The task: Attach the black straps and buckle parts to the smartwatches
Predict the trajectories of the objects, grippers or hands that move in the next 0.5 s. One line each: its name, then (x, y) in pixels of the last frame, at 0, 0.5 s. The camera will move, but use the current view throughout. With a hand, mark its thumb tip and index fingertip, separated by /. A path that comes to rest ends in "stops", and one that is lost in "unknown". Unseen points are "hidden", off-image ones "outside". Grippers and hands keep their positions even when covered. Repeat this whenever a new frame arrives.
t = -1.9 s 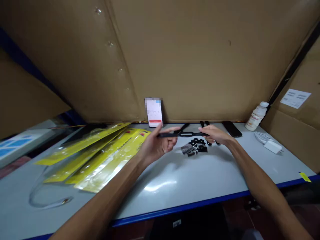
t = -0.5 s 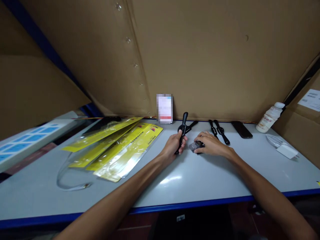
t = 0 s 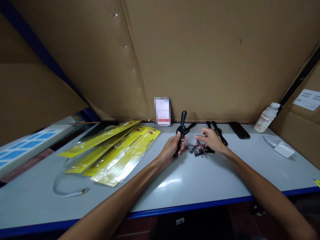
black strap-shaped body with two handles: (181, 131) (186, 134)

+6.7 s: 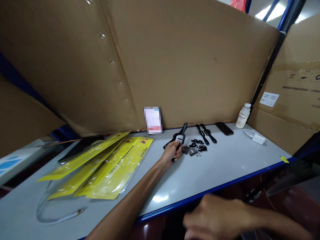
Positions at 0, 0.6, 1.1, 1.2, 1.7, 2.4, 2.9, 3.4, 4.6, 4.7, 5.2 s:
black strap-shaped body with two handles: (180, 139) (179, 139) (180, 139) (181, 140) (186, 143) (188, 146) (191, 151) (190, 152) (191, 152) stops
flat silver metal plate: (179, 139) (179, 139) (180, 138) (181, 139) (186, 141) (188, 143) (189, 150) (189, 150) (189, 149) (189, 149) (192, 149)
small silver screw: hidden hidden hidden hidden (201, 131) (194, 135) (195, 143) (190, 147) hidden hidden hidden
left hand: (181, 138)/(181, 146) (181, 139)/(181, 146) (182, 139)/(182, 147) (181, 139)/(183, 147) (186, 143)/(185, 150) (188, 144)/(188, 151) (192, 150)/(190, 158) stops
right hand: (189, 239)/(191, 239) (201, 141)/(199, 140) (202, 142)/(200, 143) (202, 141)/(201, 142) (200, 130)/(200, 133) (197, 132)/(195, 136) (197, 144)/(196, 144) (195, 146)/(191, 148) (192, 147)/(194, 149) (193, 146)/(191, 147) (199, 133)/(199, 133)

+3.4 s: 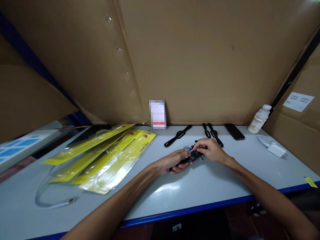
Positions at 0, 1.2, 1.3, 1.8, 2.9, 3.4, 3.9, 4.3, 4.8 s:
small black clamp plate: hidden hidden hidden (201, 134) (194, 147) stops
left hand: (192, 153)/(190, 163) (194, 153)/(190, 163) (195, 153)/(190, 163) (194, 153)/(190, 161) (190, 147)/(191, 157) (196, 150)/(189, 158) (195, 149)/(189, 158) stops
right hand: (199, 149)/(193, 151) (195, 149)/(196, 152) (196, 149)/(194, 150) (204, 136)/(205, 135) (196, 145)/(202, 150) (195, 147)/(201, 154) (194, 146)/(202, 154) stops

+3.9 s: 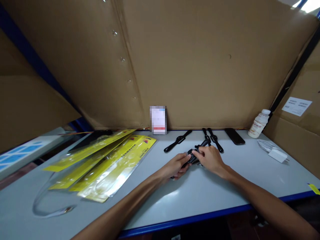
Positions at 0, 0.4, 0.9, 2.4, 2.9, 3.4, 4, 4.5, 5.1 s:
silver thumb screw: hidden hidden hidden (201, 163) (197, 151) (193, 152) hidden hidden hidden
left hand: (194, 154)/(188, 164) (194, 155)/(188, 164) (193, 154)/(189, 164) (190, 151)/(188, 161) (194, 153)/(190, 164) (194, 155)/(189, 164) (195, 155)/(190, 165) (196, 154)/(190, 166) (194, 161)/(193, 160)
right hand: (193, 151)/(202, 160) (194, 151)/(201, 160) (194, 150)/(201, 160) (202, 169)/(204, 166) (198, 151)/(197, 149) (197, 153)/(190, 153) (200, 155)/(191, 159) (197, 154)/(191, 158) (196, 155)/(188, 157)

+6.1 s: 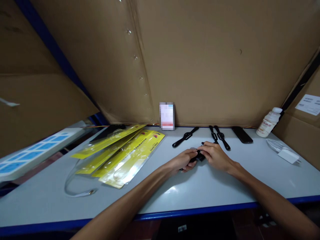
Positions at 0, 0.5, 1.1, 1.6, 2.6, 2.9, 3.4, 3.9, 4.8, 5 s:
silver thumb screw: hidden hidden (199, 152) (199, 150) (204, 145) (201, 148) stops
right hand: (203, 151)/(195, 152) (203, 152)/(196, 153) (202, 153)/(201, 155) (201, 151)/(200, 154) (206, 145)/(204, 148) (203, 149)/(201, 152) stops

